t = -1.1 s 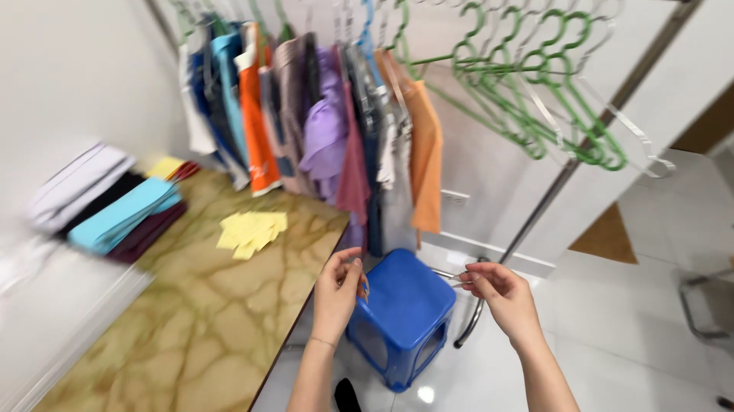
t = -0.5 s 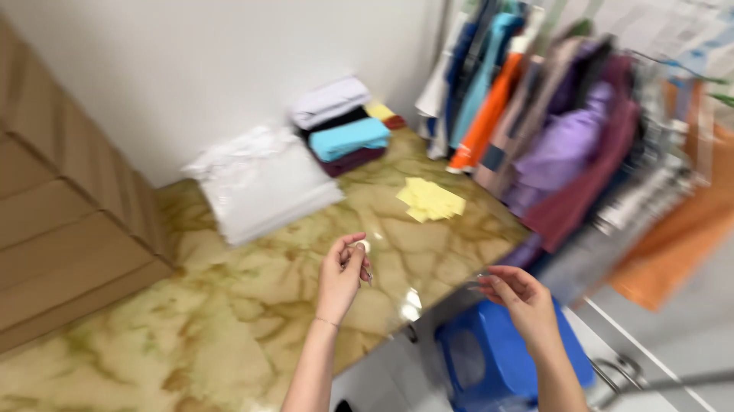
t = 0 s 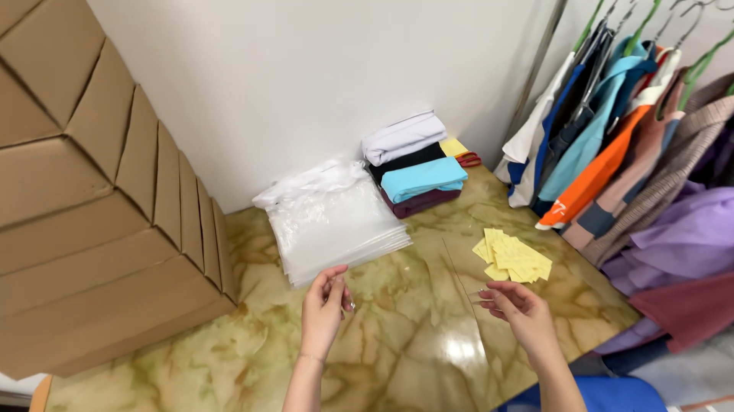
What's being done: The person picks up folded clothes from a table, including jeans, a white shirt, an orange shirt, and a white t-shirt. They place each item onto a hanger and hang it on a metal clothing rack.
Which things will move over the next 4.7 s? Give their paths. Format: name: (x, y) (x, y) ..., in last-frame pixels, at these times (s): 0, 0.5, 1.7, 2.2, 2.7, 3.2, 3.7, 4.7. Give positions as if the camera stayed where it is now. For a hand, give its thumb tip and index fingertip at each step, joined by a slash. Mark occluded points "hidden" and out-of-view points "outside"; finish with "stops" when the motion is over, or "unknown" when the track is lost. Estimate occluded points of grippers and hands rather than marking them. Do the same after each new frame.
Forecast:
white button-up shirt: (404, 136) (404, 136) (403, 144) (434, 96) (573, 161) outside outside outside
left hand: (340, 280)/(348, 271) (356, 228)/(364, 222) (354, 224)/(359, 222) (366, 222)/(359, 216) (512, 234)/(480, 186) (641, 396)/(642, 395) outside outside
right hand: (495, 294)/(488, 288) (477, 222)/(471, 222) (396, 163)/(396, 150) (433, 117)/(430, 114) (628, 168)/(622, 158) outside outside unknown

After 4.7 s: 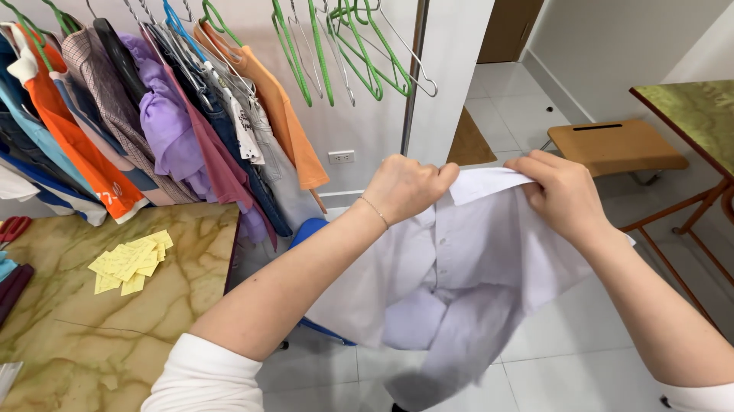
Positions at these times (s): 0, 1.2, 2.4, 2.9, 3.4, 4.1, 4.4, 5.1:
white button-up shirt: (459, 263) (337, 194) (458, 270) (425, 271) (425, 232) (402, 228) (404, 238) (425, 270)
left hand: (423, 176)/(435, 180) (288, 88)/(282, 96) (426, 197)/(415, 193) (410, 264)/(389, 223) (391, 207)/(382, 217) (364, 193)/(352, 189) (367, 195)/(356, 192) (403, 211)/(392, 211)
right hand: (523, 173)/(510, 177) (459, 282)/(449, 267) (504, 235)/(499, 249) (417, 203)/(433, 225) (427, 192)/(449, 192) (444, 187)/(447, 178) (452, 197)/(454, 189) (485, 237)/(482, 230)

